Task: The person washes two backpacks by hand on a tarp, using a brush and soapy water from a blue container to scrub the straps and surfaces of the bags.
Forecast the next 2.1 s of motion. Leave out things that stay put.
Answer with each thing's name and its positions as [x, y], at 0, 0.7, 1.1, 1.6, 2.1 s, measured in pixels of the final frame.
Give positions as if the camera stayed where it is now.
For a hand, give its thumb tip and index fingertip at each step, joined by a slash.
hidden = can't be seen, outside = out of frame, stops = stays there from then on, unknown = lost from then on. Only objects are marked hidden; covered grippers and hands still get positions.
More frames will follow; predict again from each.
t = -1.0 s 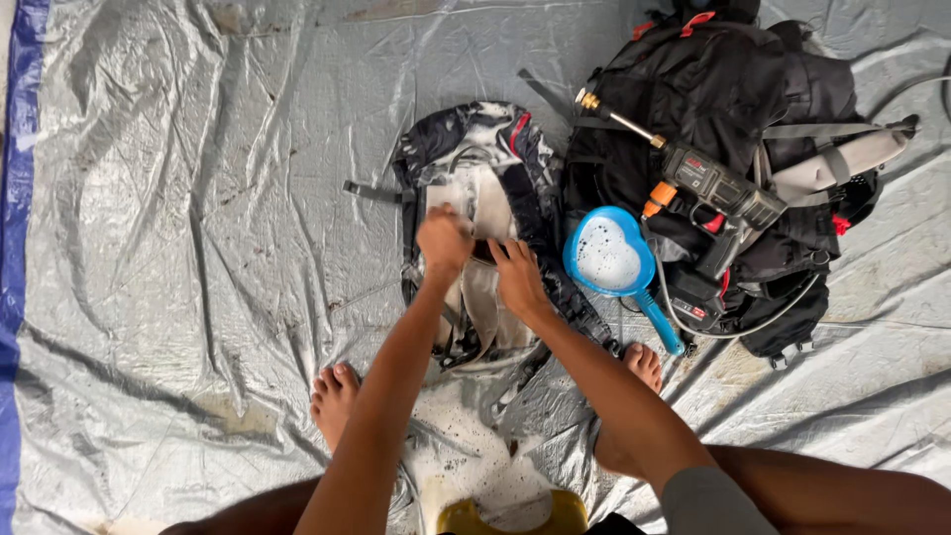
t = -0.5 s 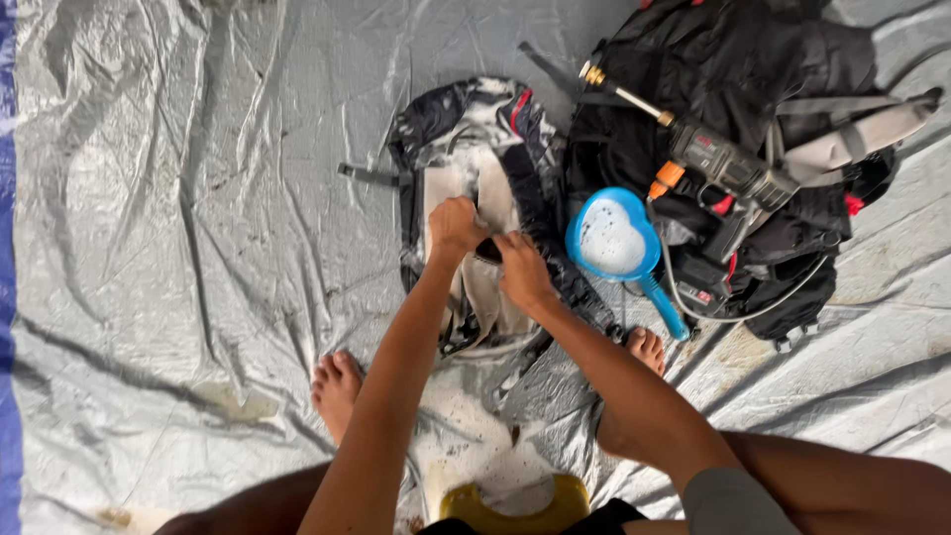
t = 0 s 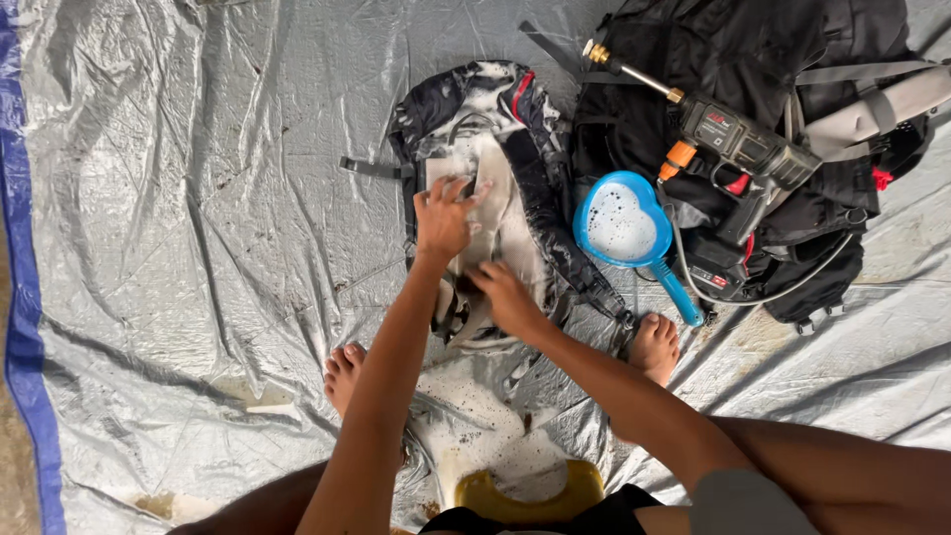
small dark scrub brush: [474, 281] [474, 235] [479, 238] [472, 256] [466, 270]
left hand: [479, 222]/[481, 197] [476, 201]/[469, 167] [478, 283]/[445, 220] [471, 291]/[436, 224] [469, 292]/[435, 224]
right hand: [488, 297]/[467, 274] [483, 248]/[467, 235] [477, 260]/[467, 229] [476, 283]/[460, 244] [472, 285]/[457, 255]

